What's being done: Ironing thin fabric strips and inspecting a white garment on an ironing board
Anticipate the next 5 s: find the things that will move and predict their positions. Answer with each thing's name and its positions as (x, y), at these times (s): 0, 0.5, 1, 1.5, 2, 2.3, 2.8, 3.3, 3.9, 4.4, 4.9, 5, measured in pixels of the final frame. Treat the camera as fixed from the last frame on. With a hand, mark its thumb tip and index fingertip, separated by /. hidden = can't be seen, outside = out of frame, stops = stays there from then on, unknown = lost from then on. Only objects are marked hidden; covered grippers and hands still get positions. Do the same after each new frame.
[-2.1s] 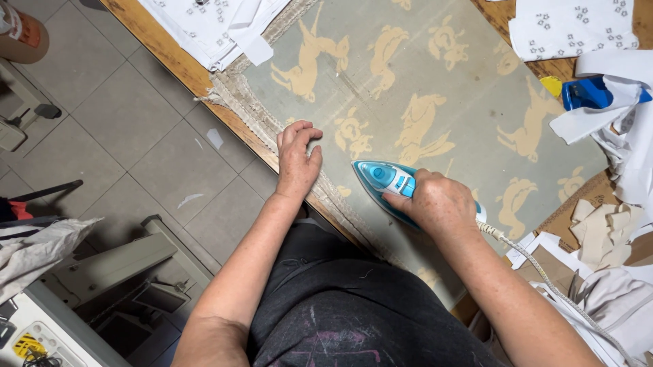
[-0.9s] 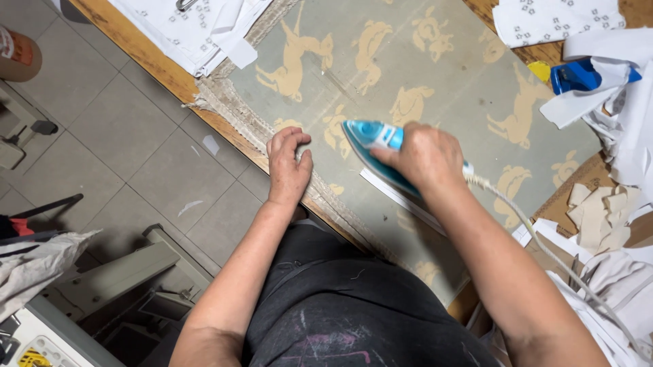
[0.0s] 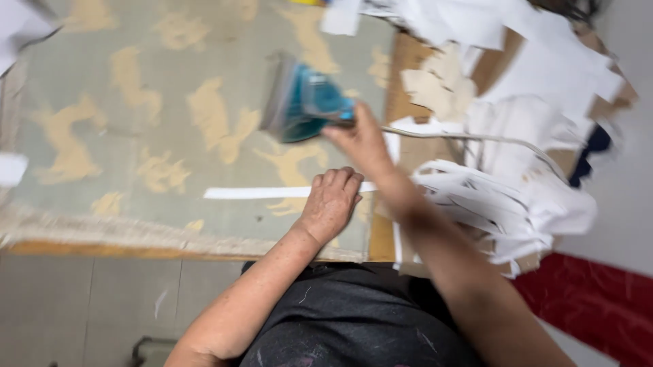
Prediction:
long thin white fabric strip: (332, 190) (367, 241) (301, 263) (299, 303) (265, 255) (201, 336) (195, 282) (121, 337) (174, 297) (180, 290) (140, 343) (136, 352)
left hand: (359, 197)/(356, 184) (350, 307)/(342, 292) (206, 366)/(202, 360) (177, 336)/(181, 326) (130, 255)/(125, 221) outside outside outside outside outside outside outside
right hand: (330, 134)/(348, 101) (435, 261)/(386, 227) (313, 277)/(298, 278) (427, 319)/(408, 296) outside/(374, 325) outside outside/(340, 311) outside (248, 347)/(247, 290) (278, 340)/(268, 300) outside outside

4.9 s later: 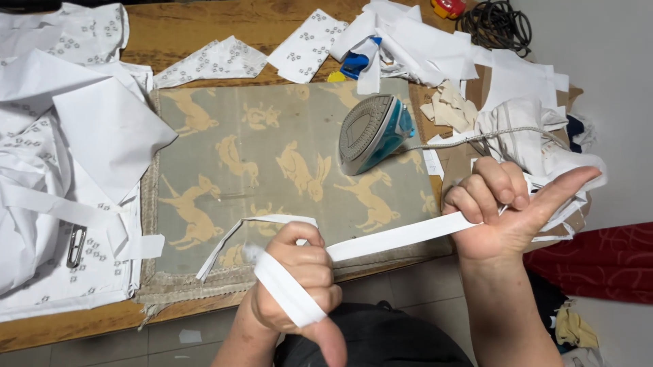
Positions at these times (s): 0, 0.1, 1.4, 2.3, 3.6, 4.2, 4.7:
long thin white fabric strip: (393, 240) (396, 240) (367, 227) (341, 243) (253, 220) (303, 188) (256, 210)
left hand: (340, 364)/(333, 298) (343, 365)/(332, 302) (280, 213)/(268, 230) (314, 266)/(309, 266) (152, 186)/(189, 178) (132, 179)/(157, 162) (218, 199)/(236, 185)
right hand: (594, 181)/(522, 208) (607, 183)/(527, 211) (381, 214)/(362, 204) (357, 217)/(337, 202) (327, 255)/(311, 265) (445, 206)/(438, 211) (289, 228)/(294, 231)

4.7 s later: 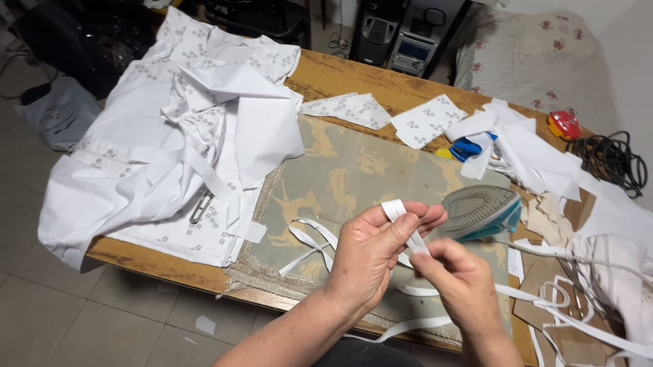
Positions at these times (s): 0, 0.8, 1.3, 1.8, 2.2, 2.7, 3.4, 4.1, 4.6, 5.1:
long thin white fabric strip: (410, 234) (425, 242) (417, 222) (387, 231) (399, 233) (392, 221) (406, 223) (384, 202) (383, 213) (392, 236)
left hand: (412, 216)/(423, 210) (411, 208)/(428, 201) (421, 212)/(434, 208) (380, 186)/(393, 185) (369, 177)/(384, 174) (403, 201)/(417, 197) (367, 179)/(381, 174) (390, 192)/(404, 186) (383, 198)/(397, 194) (363, 198)/(380, 196)
right hand: (415, 258)/(418, 263) (468, 296)/(472, 310) (439, 297)/(447, 265) (396, 285)/(397, 292) (458, 303)/(456, 308) (419, 278)/(430, 235) (471, 291)/(472, 291) (458, 292)/(466, 275) (425, 268)/(420, 280) (433, 279)/(434, 269)

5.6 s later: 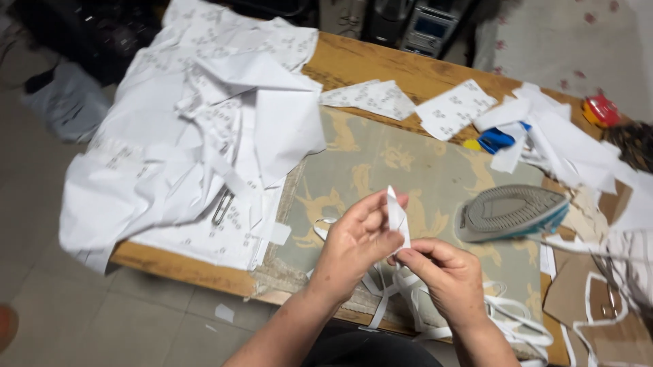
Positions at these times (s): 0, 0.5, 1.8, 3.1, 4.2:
long thin white fabric strip: (403, 255) (448, 243) (651, 343) (578, 317) (455, 337)
metal scissors: (606, 301) (606, 301) (606, 281) (553, 322) hidden
left hand: (400, 229)/(401, 196) (417, 227)/(426, 230) (554, 298)/(549, 315) (536, 287)/(535, 293) (457, 258)/(457, 255)
right hand: (400, 254)/(398, 253) (416, 266)/(428, 243) (594, 303)/(610, 292) outside/(547, 318) (571, 300)/(580, 278)

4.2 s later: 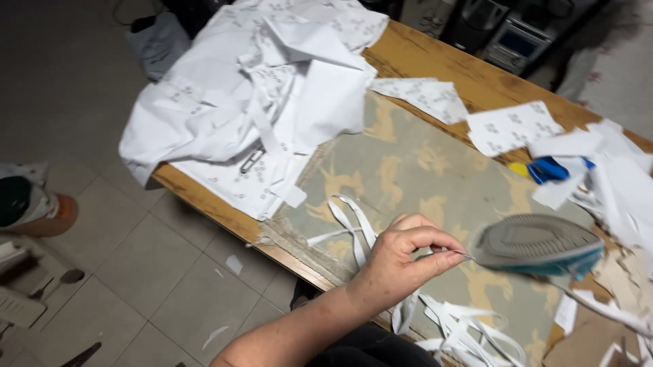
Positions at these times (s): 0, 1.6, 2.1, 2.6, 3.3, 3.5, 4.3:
long thin white fabric strip: (428, 311) (341, 218) (410, 302) outside outside stops
white garment with floral trim: (265, 90) (265, 90) (290, 76) (358, 37) (351, 252) (348, 260) (336, 196)
short wide white fabric strip: (269, 141) (394, 179) (392, 187) (392, 187) hidden hidden hidden
left hand: (463, 257)/(463, 253) (270, 90)/(265, 102) unknown
right hand: (589, 361)/(608, 342) (352, 213)/(379, 209) (390, 271)/(401, 263) (461, 335)/(470, 328) (362, 320)/(386, 306) (401, 322)/(429, 306) (406, 330)/(467, 323)

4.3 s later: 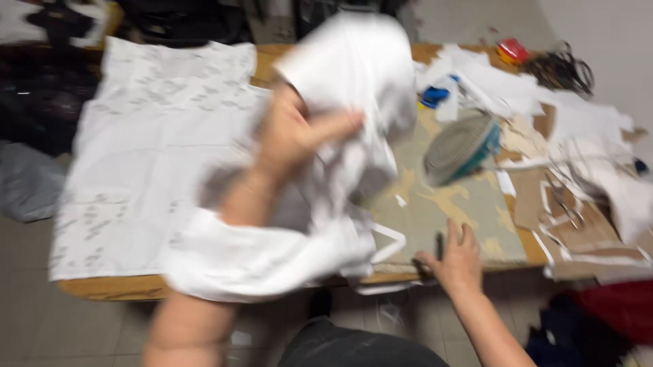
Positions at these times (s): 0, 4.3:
long thin white fabric strip: (386, 250) (509, 340)
white garment with floral trim: (316, 168) (264, 191)
left hand: (359, 117)/(350, 90) (399, 337)/(398, 335)
right hand: (418, 256)/(452, 219) outside/(608, 315)

